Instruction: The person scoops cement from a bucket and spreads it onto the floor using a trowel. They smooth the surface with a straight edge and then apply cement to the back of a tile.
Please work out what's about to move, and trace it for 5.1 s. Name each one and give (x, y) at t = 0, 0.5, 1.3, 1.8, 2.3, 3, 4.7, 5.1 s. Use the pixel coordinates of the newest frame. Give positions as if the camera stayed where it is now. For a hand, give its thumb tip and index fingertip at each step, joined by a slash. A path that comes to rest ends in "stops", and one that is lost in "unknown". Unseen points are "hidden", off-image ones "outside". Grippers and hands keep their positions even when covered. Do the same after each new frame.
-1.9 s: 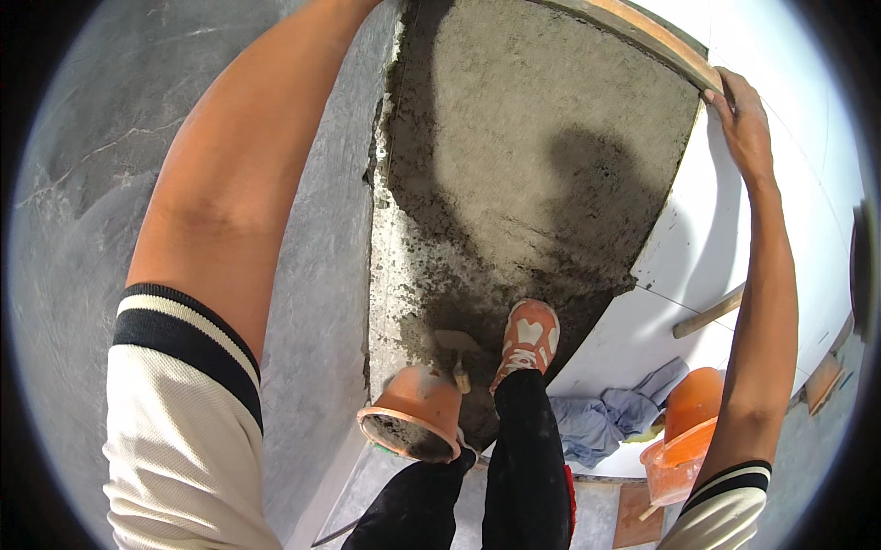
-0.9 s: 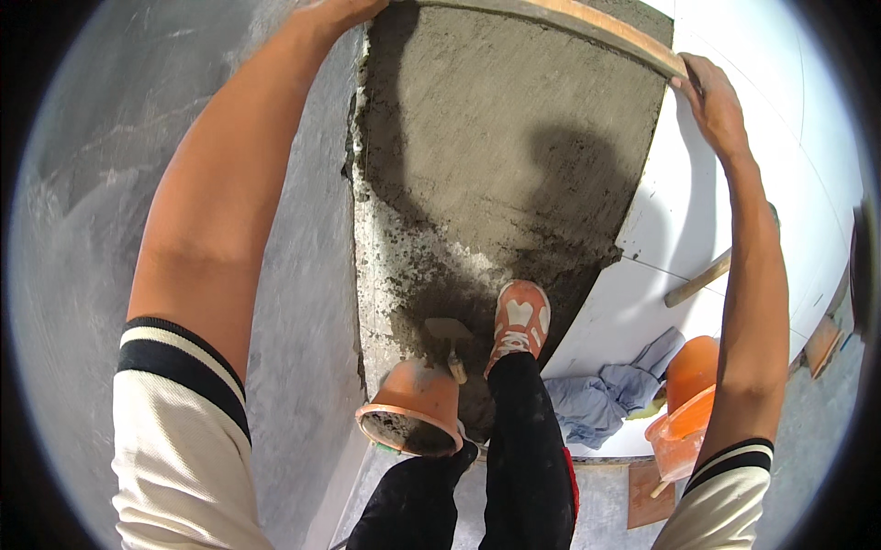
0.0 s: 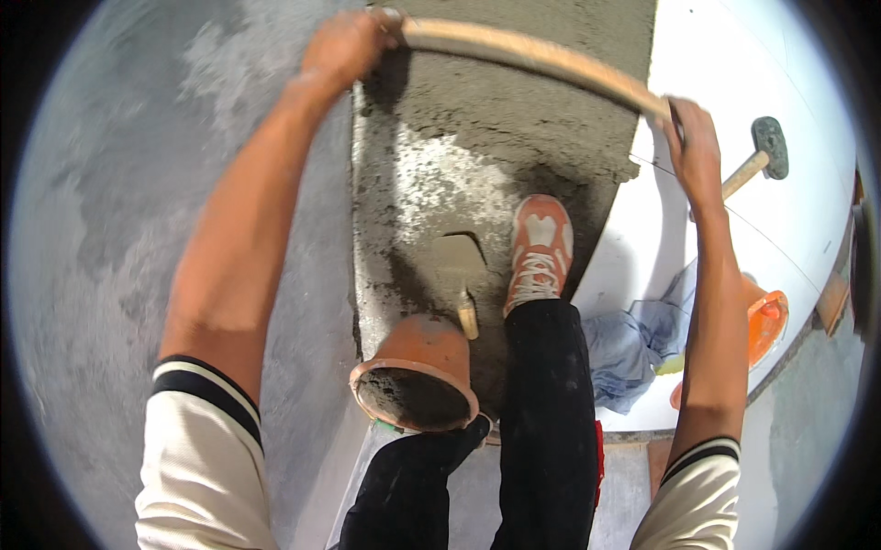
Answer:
wooden straight edge: (537, 55) (524, 49) (534, 28) (527, 153) (401, 294) (310, 347) stops
wooden-handled metal trowel: (463, 272) (463, 272) (463, 272) (463, 272) (463, 272) (475, 228) (619, 182) (550, 161)
left hand: (385, 37)/(396, 17) (381, 31)/(394, 11) (388, 13)/(393, 4) (383, 178)/(389, 161) (400, 363)/(380, 325) (296, 414)/(305, 385) (437, 512)/(418, 497) (441, 509)/(423, 494)
right hand: (664, 118)/(670, 97) (651, 106)/(655, 84) (658, 89)/(665, 69) (667, 193)/(672, 167) (376, 477)/(333, 471) (460, 292)/(482, 280) (617, 225)/(626, 227) (531, 198)/(531, 209)

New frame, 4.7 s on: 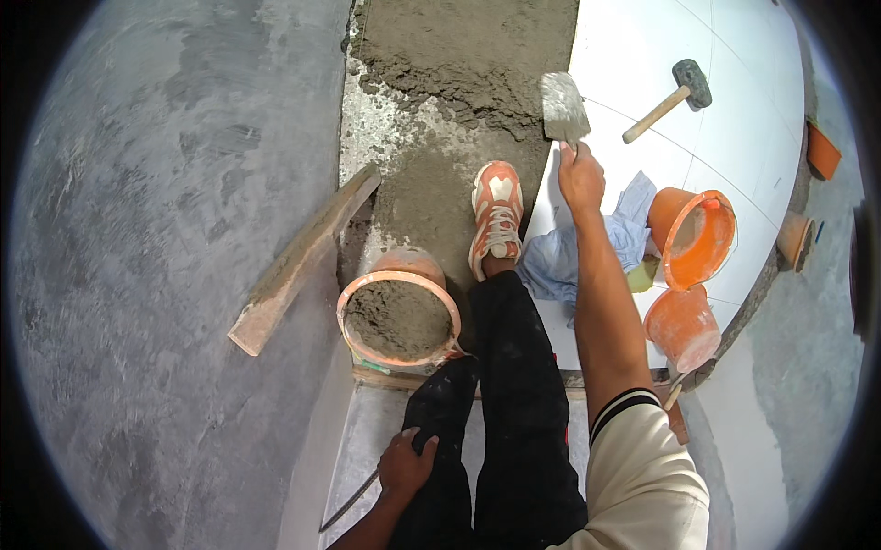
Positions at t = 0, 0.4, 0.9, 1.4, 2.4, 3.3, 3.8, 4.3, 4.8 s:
wooden-handled metal trowel: (564, 117) (506, 104) (542, 130) outside (550, 108) outside outside outside outside
left hand: (435, 440)/(413, 430) (439, 436)/(418, 426) (439, 434)/(419, 424) (447, 432)/(426, 428) (448, 436)/(430, 432) (490, 449)/(473, 447) (492, 449)/(476, 449) (487, 450)/(468, 448) (474, 451)/(457, 447)
right hand: (564, 144)/(574, 150) (492, 126)/(492, 140) (536, 157)/(549, 161) outside (557, 143)/(569, 145) outside outside outside outside

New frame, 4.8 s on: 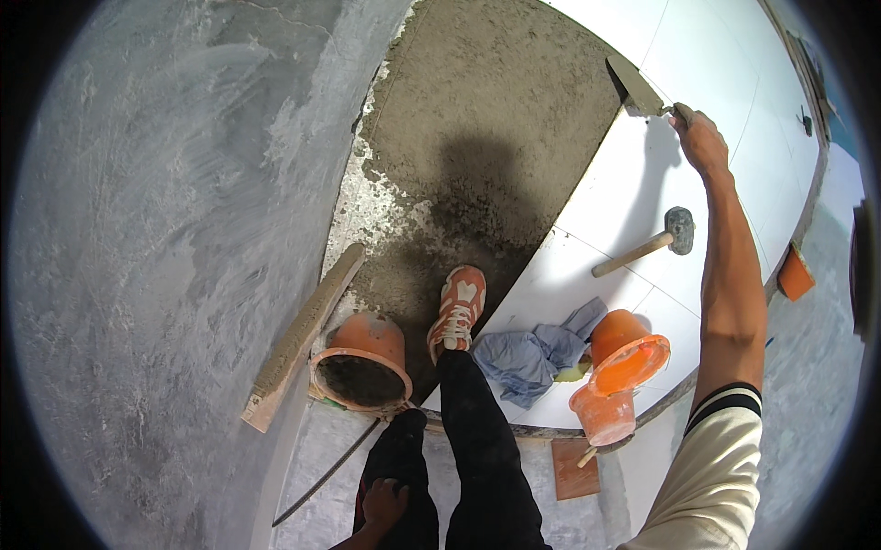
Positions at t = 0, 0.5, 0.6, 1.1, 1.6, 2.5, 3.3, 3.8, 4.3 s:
wooden-handled metal trowel: (640, 94) (634, 94) (633, 90) (612, 85) (462, 73) (462, 286) (377, 365) (392, 344) (424, 95)
left hand: (408, 489)/(394, 483) (408, 489)/(396, 483) (409, 489)/(397, 482) (407, 491)/(395, 484) (410, 495)/(400, 489) (377, 474)/(368, 465) (352, 474)/(344, 462) (293, 512)/(280, 501) (236, 513)/(222, 515)
right hand: (675, 117)/(677, 110) (651, 117)/(662, 124) (647, 113)/(657, 121) (619, 119)/(633, 116) (487, 105)/(503, 88) (473, 326)/(488, 316) (393, 386)/(407, 379) (416, 384)/(432, 372) (435, 122)/(438, 117)

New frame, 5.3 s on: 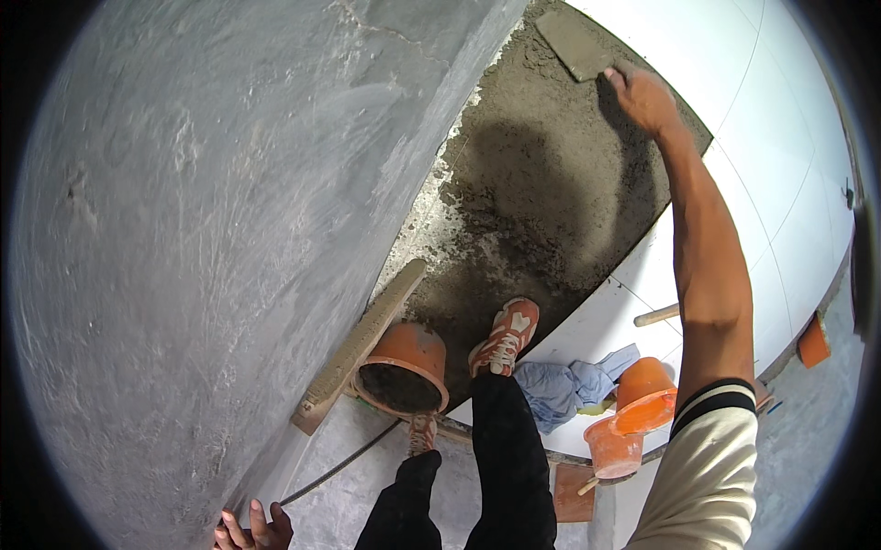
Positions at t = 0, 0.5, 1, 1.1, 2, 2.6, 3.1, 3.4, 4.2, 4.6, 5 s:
wooden-handled metal trowel: (578, 51) (556, 81) (552, 130) (552, 134) (570, 67) (526, 122) (492, 173) (482, 293) (424, 385) (410, 371) (440, 362)
left hand: (270, 502)/(249, 496) (274, 506)/(254, 500) (276, 506)/(255, 500) (276, 505)/(254, 499) (274, 504)/(252, 497) (261, 501)/(236, 492) (279, 521)/(240, 503) (277, 522)/(244, 504) (384, 485)/(371, 467) (384, 484)/(373, 466) (395, 483)/(382, 466)
right hand: (608, 70)/(616, 71) (585, 117)/(598, 112) (584, 156)/(592, 148) (585, 155)/(593, 148) (592, 94)/(603, 95) (550, 155)/(564, 149) (525, 198)/(537, 186) (508, 337)/(520, 319) (421, 403)/(434, 403) (410, 393)/(421, 390) (437, 398)/(454, 388)

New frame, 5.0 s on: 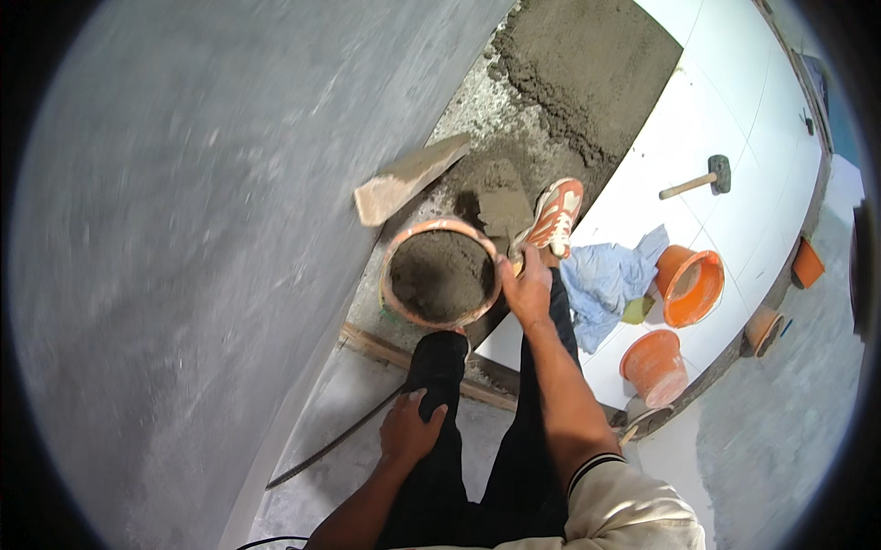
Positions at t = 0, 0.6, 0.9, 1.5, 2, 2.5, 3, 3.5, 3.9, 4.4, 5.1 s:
wooden-handled metal trowel: (504, 210) (537, 75) (548, 73) (531, 62) (527, 89) (531, 193) (459, 270) (464, 275) (537, 149) (560, 86) (545, 51)
left hand: (444, 410)/(421, 393) (477, 413)/(451, 401) (483, 416)/(458, 403) (483, 416)/(458, 406) (483, 417)/(458, 408) (470, 412)/(448, 398) (432, 411)/(413, 396) (439, 411)/(420, 395) (464, 413)/(443, 400) (490, 420)/(468, 408) (491, 423)/(470, 412)
right hand: (501, 258)/(519, 246) (558, 91)/(548, 98) (568, 104)/(577, 98) (559, 82)/(569, 79) (548, 102)/(554, 104) (568, 233)/(574, 228) (459, 289)/(473, 290) (479, 305)/(488, 301) (558, 186)/(564, 173) (583, 116)/(587, 114) (571, 64)/(577, 68)

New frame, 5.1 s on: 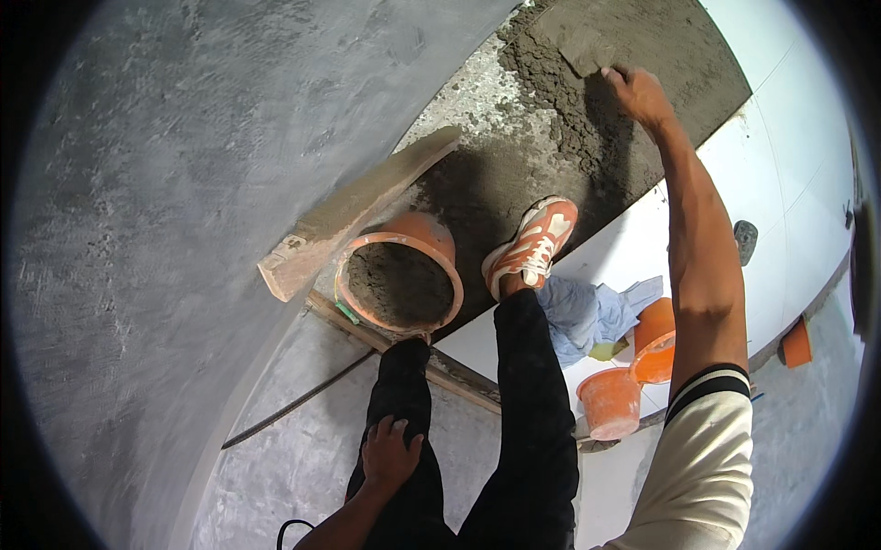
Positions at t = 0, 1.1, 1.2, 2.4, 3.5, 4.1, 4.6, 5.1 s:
wooden-handled metal trowel: (578, 45) (581, 132) (578, 125) (622, 187) (583, 64) (590, 62) (568, 83) (515, 180)
left hand: (419, 439)/(403, 423) (410, 438)/(393, 421) (410, 437)/(393, 420) (402, 428)/(386, 408) (408, 433)/(393, 415) (411, 435)/(396, 417) (411, 436)/(396, 418) (404, 425)/(388, 406)
right hand: (606, 70)/(613, 75) (583, 183)/(599, 177) (582, 173)/(598, 169) (609, 208)/(602, 213) (573, 86)/(574, 102) (585, 84)/(591, 99) (568, 113)/(573, 126) (509, 216)/(521, 212)

